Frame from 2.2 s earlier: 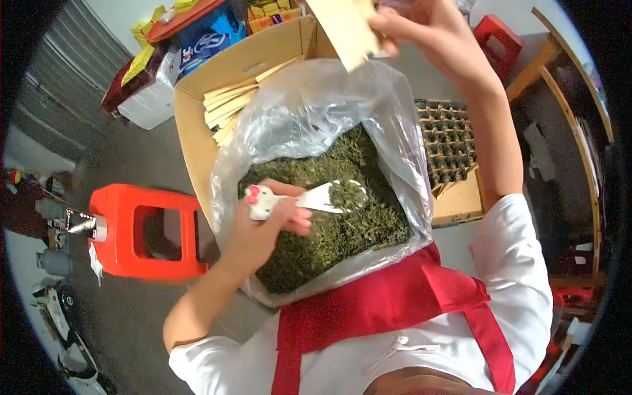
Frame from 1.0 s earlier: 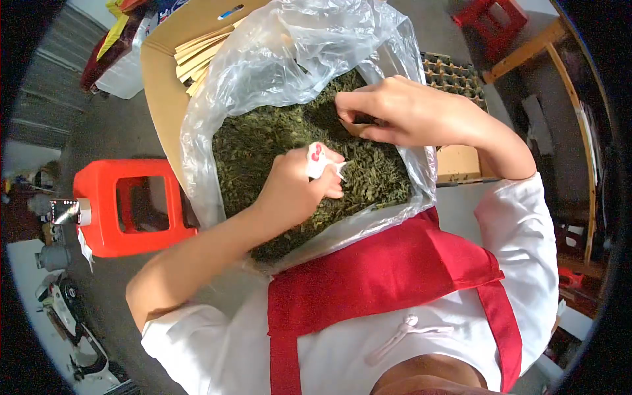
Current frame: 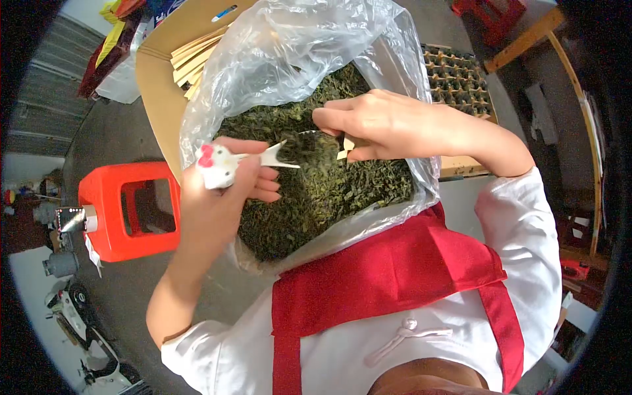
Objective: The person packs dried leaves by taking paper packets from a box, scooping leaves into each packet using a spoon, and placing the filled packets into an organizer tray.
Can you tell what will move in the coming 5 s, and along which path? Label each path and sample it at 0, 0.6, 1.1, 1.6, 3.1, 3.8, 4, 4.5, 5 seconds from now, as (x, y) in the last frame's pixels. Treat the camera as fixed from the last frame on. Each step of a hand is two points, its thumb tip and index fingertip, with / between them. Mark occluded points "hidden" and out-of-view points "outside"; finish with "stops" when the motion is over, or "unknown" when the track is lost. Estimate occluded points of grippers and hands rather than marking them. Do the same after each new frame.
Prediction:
white Hello Kitty spoon: (269, 158) (311, 141) (325, 131) (322, 123) (305, 159) (311, 160) (313, 161) (341, 147) (333, 147)
brown paper packet: (342, 144) (345, 144) (354, 144) (354, 145) (509, 117) (476, 127) (474, 126) hidden hidden
left hand: (254, 154)/(261, 151) (313, 132)/(305, 133) (327, 121)/(318, 121) (333, 116)/(320, 115) (300, 155)/(297, 155) (310, 157)/(305, 156) (311, 160)/(307, 157) (342, 157)/(346, 145) (330, 143)/(338, 141)
right hand: (354, 156)/(331, 126) (352, 162)/(347, 130) (362, 161)/(349, 131) (365, 159)/(350, 130) (503, 149)/(524, 98) (468, 135)/(481, 121) (465, 134)/(479, 117) (481, 97)/(487, 82) outside

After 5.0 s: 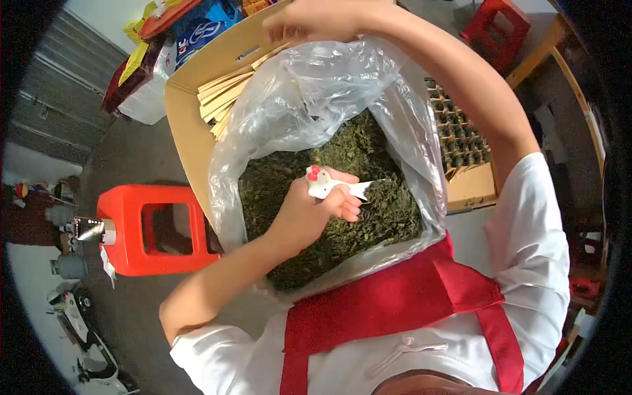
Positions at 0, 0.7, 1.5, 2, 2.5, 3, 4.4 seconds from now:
white Hello Kitty spoon: (348, 190) (333, 197) (291, 205) (244, 213) (242, 215) (262, 214) (352, 183)
brown paper packet: hidden (258, 69) (347, 57) (344, 180) (343, 195) (345, 194) (368, 211)
left hand: (345, 187)/(352, 183) (326, 197)/(337, 190) (274, 204)/(283, 195) (224, 216)/(234, 207) (219, 220)/(229, 211) (242, 215)/(254, 208) (355, 191)/(344, 185)
right hand: (291, 47)/(282, 37) (274, 71)/(272, 66) (362, 61)/(340, 19) (375, 175)/(328, 167) (365, 198)/(345, 190) (363, 211)/(356, 193) (374, 221)/(373, 199)

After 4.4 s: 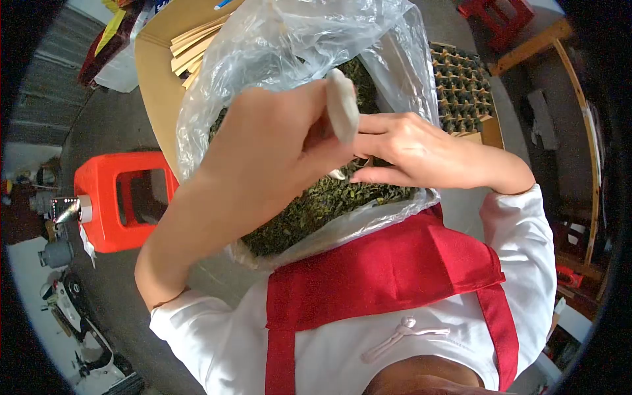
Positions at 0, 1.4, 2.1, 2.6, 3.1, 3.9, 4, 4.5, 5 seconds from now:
white Hello Kitty spoon: (341, 128) (304, 137) (319, 140) (313, 148) (306, 153) (312, 153) (313, 152) (352, 137) (318, 144)
brown paper packet: (357, 166) (362, 136) (363, 107) (405, 85) (509, 136) (485, 128) (487, 129) hidden hidden
left hand: (344, 138)/(330, 131) (308, 134)/(300, 137) (320, 131)/(316, 139) (313, 145)/(309, 144) (302, 149)/(300, 148) (306, 147)/(304, 147) (308, 148)/(308, 145) (359, 144)/(359, 142) (308, 139)/(319, 138)
right hand: (363, 178)/(363, 152) (375, 161)/(375, 119) (365, 131)/(372, 90) (417, 119)/(426, 65) (505, 135)/(517, 128) (475, 133)/(489, 122) (479, 136)/(492, 125) outside (281, 17)/(290, 7)

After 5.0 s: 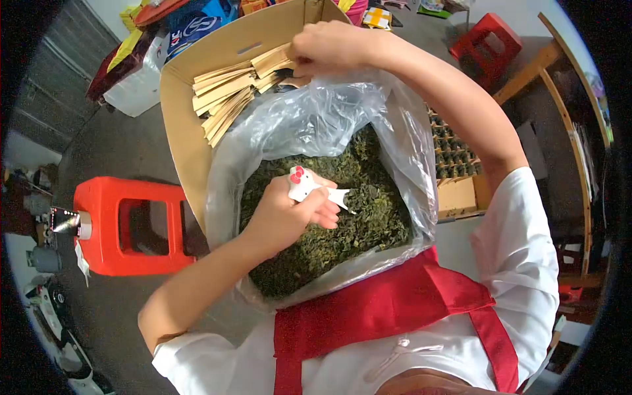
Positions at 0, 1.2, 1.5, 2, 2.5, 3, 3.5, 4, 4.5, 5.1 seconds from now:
white Hello Kitty spoon: (332, 196) (304, 210) (263, 212) (255, 214) (278, 217) (321, 210) (340, 201) (356, 198) (358, 188) (331, 210)
brown paper packet: (288, 61) (411, 58) (385, 173) (341, 210) (358, 213) (366, 214) (373, 215) (373, 223) (375, 214) (368, 196)
left hand: (324, 190)/(332, 189) (282, 206)/(291, 201) (242, 209)/(254, 202) (232, 209)/(243, 205) (263, 213)/(269, 207) (331, 208)/(320, 207) (347, 201)/(333, 196) (363, 197)/(348, 194) (362, 191)/(347, 186) (333, 207)/(320, 199)
right hand: (303, 74)/(310, 65) (417, 65)/(397, 25) (402, 191)/(403, 168) (359, 214)/(343, 202) (375, 227)/(355, 201) (369, 233)/(376, 207) (369, 236)/(378, 210) (375, 228)/(380, 209) (380, 222)/(371, 198) (377, 216)/(366, 178)

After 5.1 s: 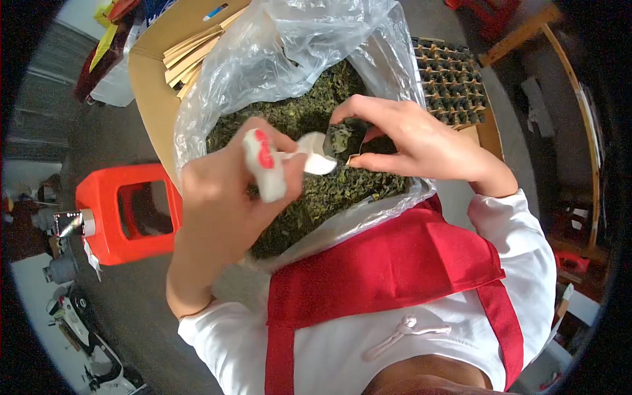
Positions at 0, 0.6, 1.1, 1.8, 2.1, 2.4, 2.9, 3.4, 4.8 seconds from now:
white Hello Kitty spoon: (294, 158) (263, 154) (265, 156) (257, 162) (292, 138) (354, 143) (332, 135) (318, 147) (219, 175)
brown paper packet: (346, 140) (525, 96) (494, 136) (489, 118) hidden hidden hidden hidden hidden
brown paper packet: hidden hidden hidden hidden hidden hidden hidden (216, 29) (331, 162)
left hand: (297, 154)/(280, 146) (243, 146)/(242, 141) (240, 146)/(244, 143) (239, 154)/(239, 151) (284, 143)/(284, 132) (350, 146)/(354, 129) (331, 127)/(336, 132) (306, 139)/(316, 142) (195, 172)/(211, 167)
right hand: (359, 163)/(342, 120) (520, 120)/(530, 75) (489, 135)/(499, 125) (485, 122)/(494, 110) (494, 99)/(499, 90) outside (241, 11)/(226, 17) (232, 23)/(215, 28) (347, 162)/(321, 153)

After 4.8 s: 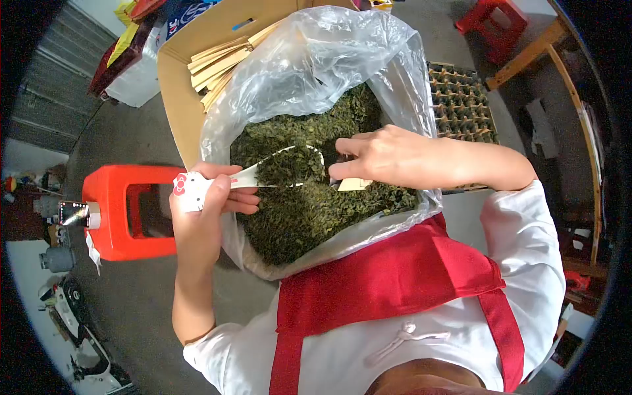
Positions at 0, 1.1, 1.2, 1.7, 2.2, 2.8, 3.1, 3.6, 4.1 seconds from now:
white Hello Kitty spoon: (245, 179) (310, 175) (311, 170) (351, 156) (318, 152) (320, 194) (304, 182) (286, 190) (288, 188)
brown paper packet: (350, 176) (355, 181) (355, 181) (359, 183) (361, 180) (363, 172) (365, 172) (366, 168) (378, 178)
left hand: (223, 174)/(237, 170) (314, 174)/(306, 171) (319, 167)/(306, 165) (351, 164)/(336, 154) (326, 145)/(308, 149) (316, 189)/(310, 192) (291, 178)/(289, 178) (277, 187)/(274, 182) (270, 174)/(271, 177)
right hand: (364, 177)/(341, 166) (366, 193)/(360, 173) (367, 192)/(361, 172) (368, 194)/(361, 172) (369, 194)/(366, 169) (379, 184)/(366, 155) (378, 186)/(365, 154) (379, 184)/(374, 163) (389, 196)/(374, 163)

